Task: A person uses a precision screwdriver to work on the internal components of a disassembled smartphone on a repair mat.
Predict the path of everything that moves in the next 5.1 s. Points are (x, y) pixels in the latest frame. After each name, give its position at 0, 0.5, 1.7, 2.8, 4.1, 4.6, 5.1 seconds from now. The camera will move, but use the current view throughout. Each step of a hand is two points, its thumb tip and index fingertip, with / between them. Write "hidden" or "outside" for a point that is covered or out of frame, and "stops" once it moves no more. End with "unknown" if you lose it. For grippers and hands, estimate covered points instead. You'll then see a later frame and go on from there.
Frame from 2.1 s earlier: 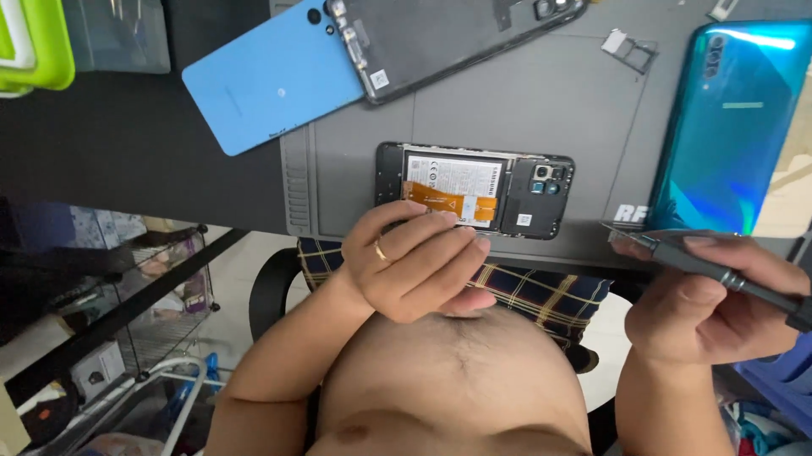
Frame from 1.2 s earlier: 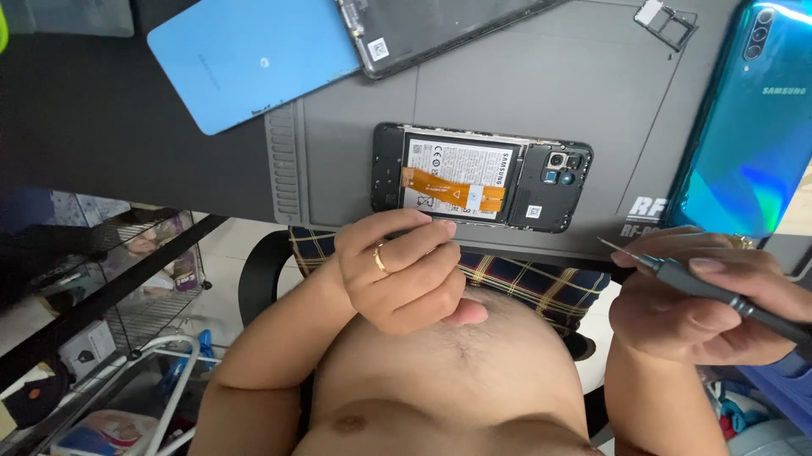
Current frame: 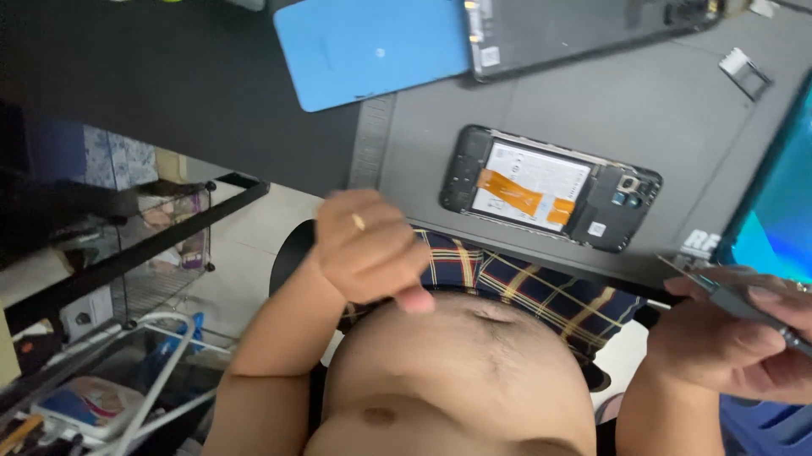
gray precision screwdriver: (741, 307) (552, 203) hidden hidden hidden hidden hidden
left hand: (419, 317)/(403, 258) (404, 251)/(391, 225) (444, 212)/(420, 207) (440, 205)/(444, 195) (456, 216)/(464, 185) (454, 212)/(463, 184) (446, 211)/(456, 185)
right hand: (769, 334)/(755, 286) (527, 202)/(543, 175) (463, 178)/(518, 199) (508, 173)/(466, 153) unknown

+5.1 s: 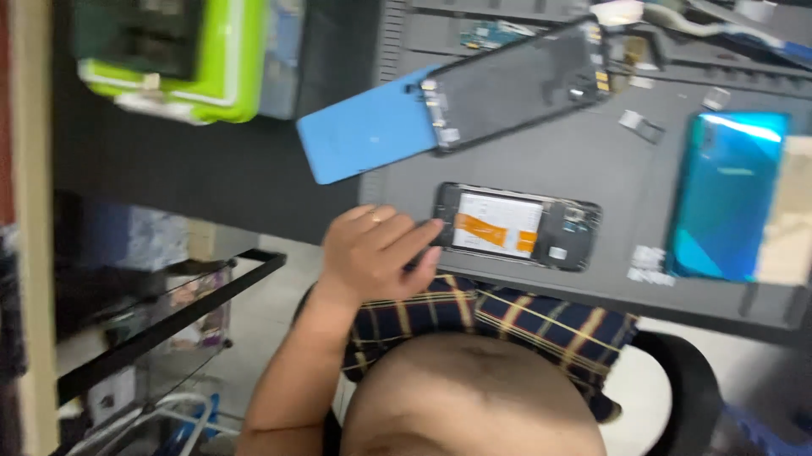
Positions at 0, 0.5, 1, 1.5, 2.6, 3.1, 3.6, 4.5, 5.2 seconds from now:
disassembled black smartphone with exposed battery: (518, 227) (518, 227) (526, 230) (561, 228) (498, 217) stops
gray precision screwdriver: hidden (663, 263) (713, 262) (703, 251) (748, 196) (747, 158) (733, 157) (644, 276) (607, 314)
left hand: (433, 249)/(439, 229) (450, 252)/(462, 228) (519, 259)/(548, 197) (551, 249)/(541, 226) (462, 212)/(400, 234) (424, 235)/(410, 221) (417, 235)/(412, 235) (448, 253)/(438, 246) (447, 249)/(436, 249)
right hand: (580, 397)/(615, 398) (675, 278)/(682, 247) (700, 275)/(751, 271) (688, 261)/(745, 259) (709, 172)/(730, 168) (722, 144)/(724, 146) (711, 148)/(717, 144) (611, 265)/(622, 259) (567, 286)/(581, 279)

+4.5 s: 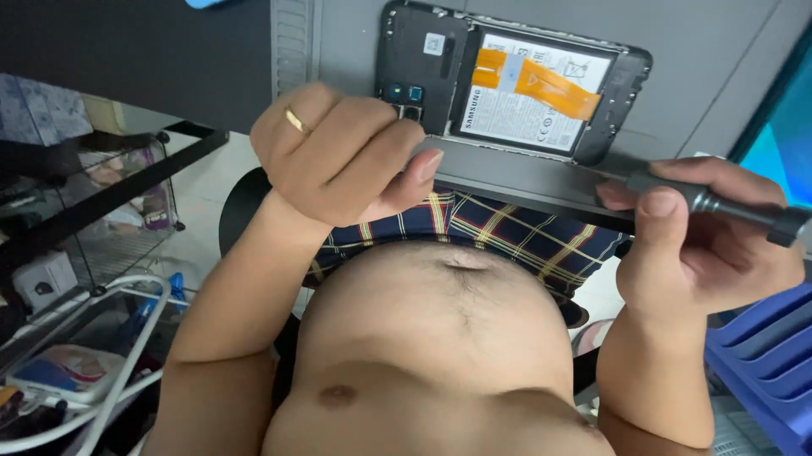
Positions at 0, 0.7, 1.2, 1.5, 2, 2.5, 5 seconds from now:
gray precision screwdriver: (704, 203) (644, 256) (583, 180) (587, 185) (584, 183) (619, 196) (678, 196)
left hand: (423, 152)/(408, 136) (422, 145)/(405, 142) (442, 124)/(434, 88) (461, 130)/(453, 59) (466, 123)/(454, 60) (462, 116)/(456, 56) unknown
right hand: (663, 184)/(672, 173) (592, 211)/(616, 202) (603, 208)/(636, 217) (591, 207)/(653, 244) (596, 196)/(662, 253) (679, 191)/(645, 231) (652, 200)/(690, 190)

